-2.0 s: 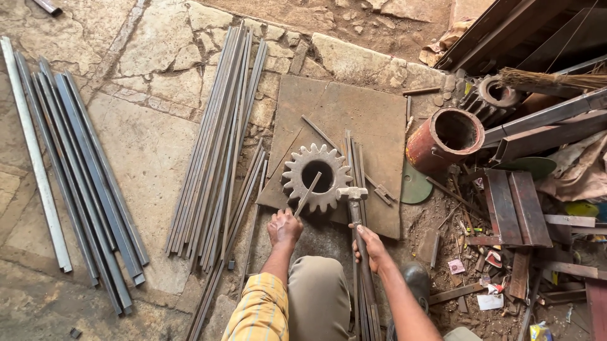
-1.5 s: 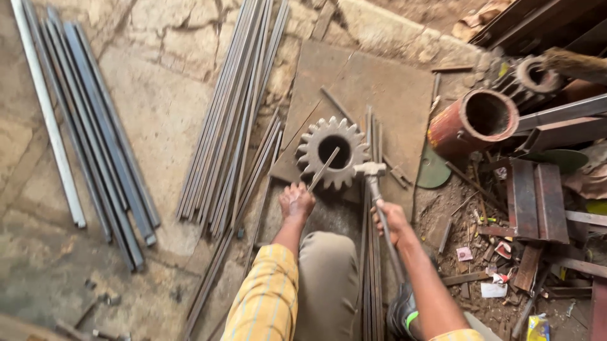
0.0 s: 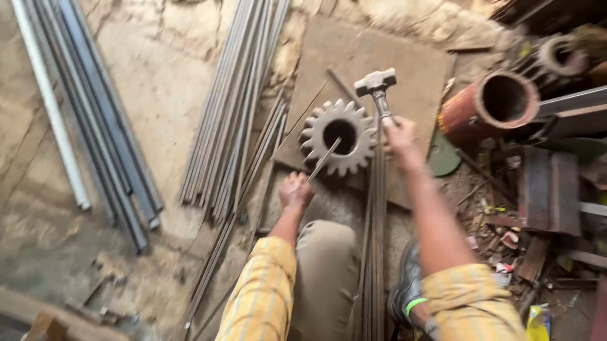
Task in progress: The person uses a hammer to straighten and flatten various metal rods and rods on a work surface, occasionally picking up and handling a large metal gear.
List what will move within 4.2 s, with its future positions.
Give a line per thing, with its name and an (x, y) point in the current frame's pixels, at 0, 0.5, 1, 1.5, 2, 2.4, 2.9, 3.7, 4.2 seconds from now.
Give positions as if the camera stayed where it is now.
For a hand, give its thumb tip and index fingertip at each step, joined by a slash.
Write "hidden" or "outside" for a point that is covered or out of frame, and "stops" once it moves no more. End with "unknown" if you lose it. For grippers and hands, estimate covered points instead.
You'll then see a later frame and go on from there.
small sledge hammer: (383, 109) (351, 195) (363, 269) (366, 233) (375, 224) (372, 214) (367, 216) hidden hidden
thin square metal rod: (296, 193) (297, 192) (294, 195) (285, 198) (360, 103) (355, 104) (435, 121) (474, 100) (486, 100)
left hand: (303, 184)/(303, 181) (309, 182)/(304, 180) (293, 200)/(291, 197) (263, 235)/(253, 238) (313, 172)/(311, 165) (298, 186)/(300, 195) (418, 181)/(437, 164) (467, 155)/(487, 168) (486, 161)/(513, 162)
right hand: (386, 120)/(381, 128) (354, 209)/(352, 213) (350, 237)/(348, 233) (366, 250)/(367, 226) (378, 225)/(387, 208) (380, 205)/(380, 197) (376, 206)/(376, 199) (361, 213)/(373, 207) (375, 206)/(378, 207)

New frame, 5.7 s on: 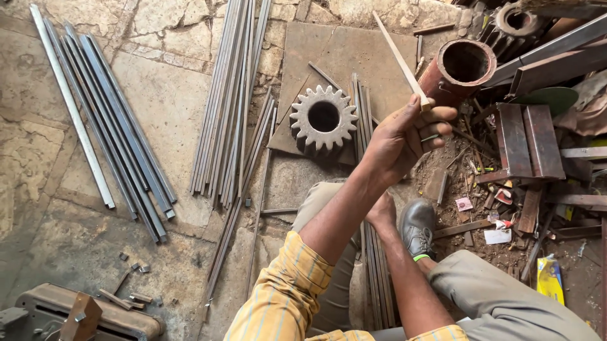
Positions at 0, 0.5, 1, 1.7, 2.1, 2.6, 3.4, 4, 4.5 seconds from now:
small sledge hammer: hidden hidden (373, 217) (372, 164) (367, 129) (355, 159) (347, 167) (346, 180) (343, 207)
thin square metal rod: (399, 59) (396, 60) (384, 65) (350, 94) (349, 99) (349, 96) (304, 97) (226, 78) hidden
left hand: (410, 98)/(432, 102) (405, 94)/(427, 105) (380, 94)/(406, 115) (317, 165)/(320, 176) (316, 175)/(320, 184) (307, 179)/(308, 187) (280, 186)/(277, 199) (218, 160)/(208, 146) (321, 107)/(313, 90)
right hand: (354, 198)/(369, 191) (357, 199)/(371, 196) (378, 225)/(373, 212) (380, 190)/(377, 194) (370, 157)/(379, 148) (368, 203)/(363, 198) (352, 229)/(350, 219) (377, 202)/(379, 190) (526, 137)/(491, 156)

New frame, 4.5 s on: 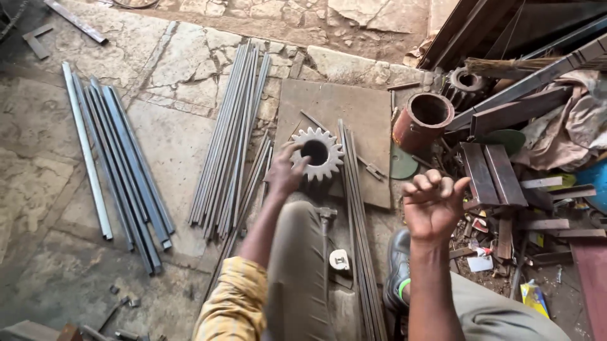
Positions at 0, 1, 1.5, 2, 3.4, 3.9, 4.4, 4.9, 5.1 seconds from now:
small sledge hammer: (325, 237) (325, 237) (325, 237) (325, 237) (325, 237) (325, 237) (319, 205) (337, 125) (334, 125)
thin square metal rod: hidden (361, 213) (361, 213) (364, 207) (362, 126) (354, 126) (314, 147) (317, 153) (319, 157)
left hand: (308, 159)/(300, 145) (363, 188)/(357, 182) (363, 190)/(356, 183) (360, 190)/(355, 184) (379, 158)/(398, 159) (380, 154)/(398, 166) (303, 216)/(299, 218) (288, 232)/(288, 228) (298, 219)/(299, 219)
right hand: (472, 180)/(447, 196) (359, 267)/(371, 263) (363, 275)/(367, 277) (368, 265)/(371, 271) (321, 266)/(321, 258) (323, 269)/(320, 263) (343, 265)/(338, 260) (368, 168)/(368, 158) (365, 168)/(365, 161)

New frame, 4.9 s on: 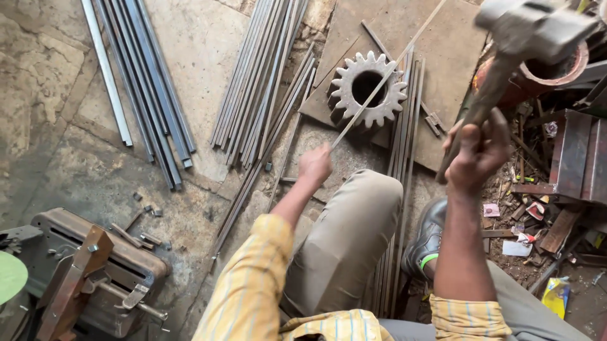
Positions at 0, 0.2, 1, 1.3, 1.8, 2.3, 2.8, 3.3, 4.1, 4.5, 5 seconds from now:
small sledge hammer: (498, 76) (494, 76) (415, 86) (404, 130) (399, 112) (400, 107) (395, 139) (448, 97) (421, 93) (484, 67) (399, 125)
thin square metal rod: (389, 74) (389, 78) (369, 105) (379, 109) (428, 115) (479, 94) (373, 96) (338, 140) (311, 188) (297, 198) (291, 177)
left hand: (324, 157)/(325, 152) (338, 144)/(339, 143) (301, 189)/(299, 192) (310, 193)/(305, 192) (415, 118)/(425, 127) (458, 74)/(476, 86) (370, 107)/(369, 118) (316, 164)/(312, 174) (299, 195)/(297, 207) (292, 198)/(286, 197) (286, 159)/(290, 162)
right hand: (469, 124)/(471, 103) (462, 119)/(462, 104) (415, 115)/(409, 118) (408, 149)/(410, 146) (401, 162)/(401, 159) (402, 170)/(393, 166) (402, 171)/(394, 186) (438, 146)/(422, 151) (426, 126)/(415, 145) (470, 102)/(447, 110) (404, 155)/(399, 173)

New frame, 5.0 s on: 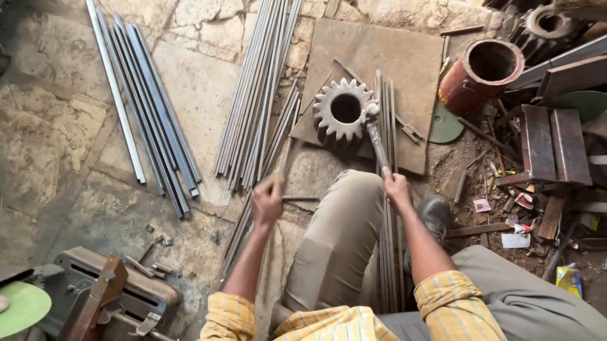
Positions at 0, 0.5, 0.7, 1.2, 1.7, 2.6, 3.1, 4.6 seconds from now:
small sledge hammer: (377, 144) (378, 151) (378, 151) (378, 135) (381, 145) (416, 116) (388, 112) (391, 129)
thin square metal rod: (277, 185) outside (335, 63) (411, 98) (420, 81) (342, 144) (318, 179) (294, 212)
left hand: (278, 179)/(283, 183) (285, 18)/outside (347, 60)/(354, 50) (410, 132)/(426, 124) (428, 107)/(446, 124) (303, 199)/(302, 212) (282, 228)/(280, 243) (266, 247)/(264, 250)
right hand: (386, 168)/(385, 187) (386, 175)/(390, 185) (386, 175)/(390, 187) (390, 180)/(390, 190) (394, 182)/(397, 176) (421, 154)/(409, 168) (398, 140)/(396, 155) (396, 154)/(400, 168)

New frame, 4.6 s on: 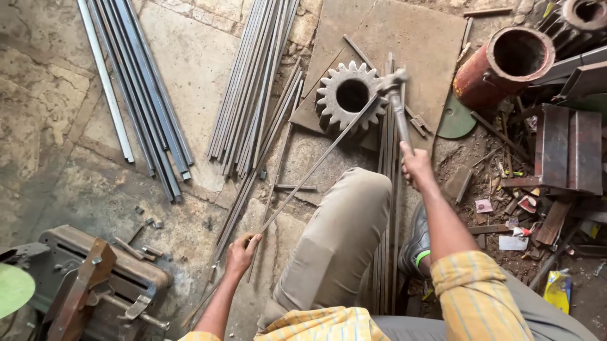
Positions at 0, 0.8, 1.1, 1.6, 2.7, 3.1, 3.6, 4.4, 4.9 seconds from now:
small sledge hammer: (399, 116) (417, 112) (495, 41) (404, 100) (397, 149) (388, 155) (391, 206) stops
thin square metal rod: (289, 199) (309, 170) (308, 169) (302, 170) (290, 193) (303, 169) (360, 91) (439, 81) (451, 54)
left hand: (259, 235)/(257, 237) (334, 140)/(329, 143) (331, 137)/(330, 146) (322, 141)/(324, 141) (290, 199)/(284, 195) (300, 180)/(295, 180) (340, 135)/(340, 136) (429, 148)/(453, 138) (446, 128)/(471, 127)
right hand: (402, 144)/(405, 160) (417, 156)/(424, 154) (451, 84)/(460, 88) (420, 152)/(430, 148) (396, 182)/(396, 192) (390, 198)/(388, 201) (386, 210)/(384, 211) (383, 214)/(383, 214) (387, 216)/(383, 217)

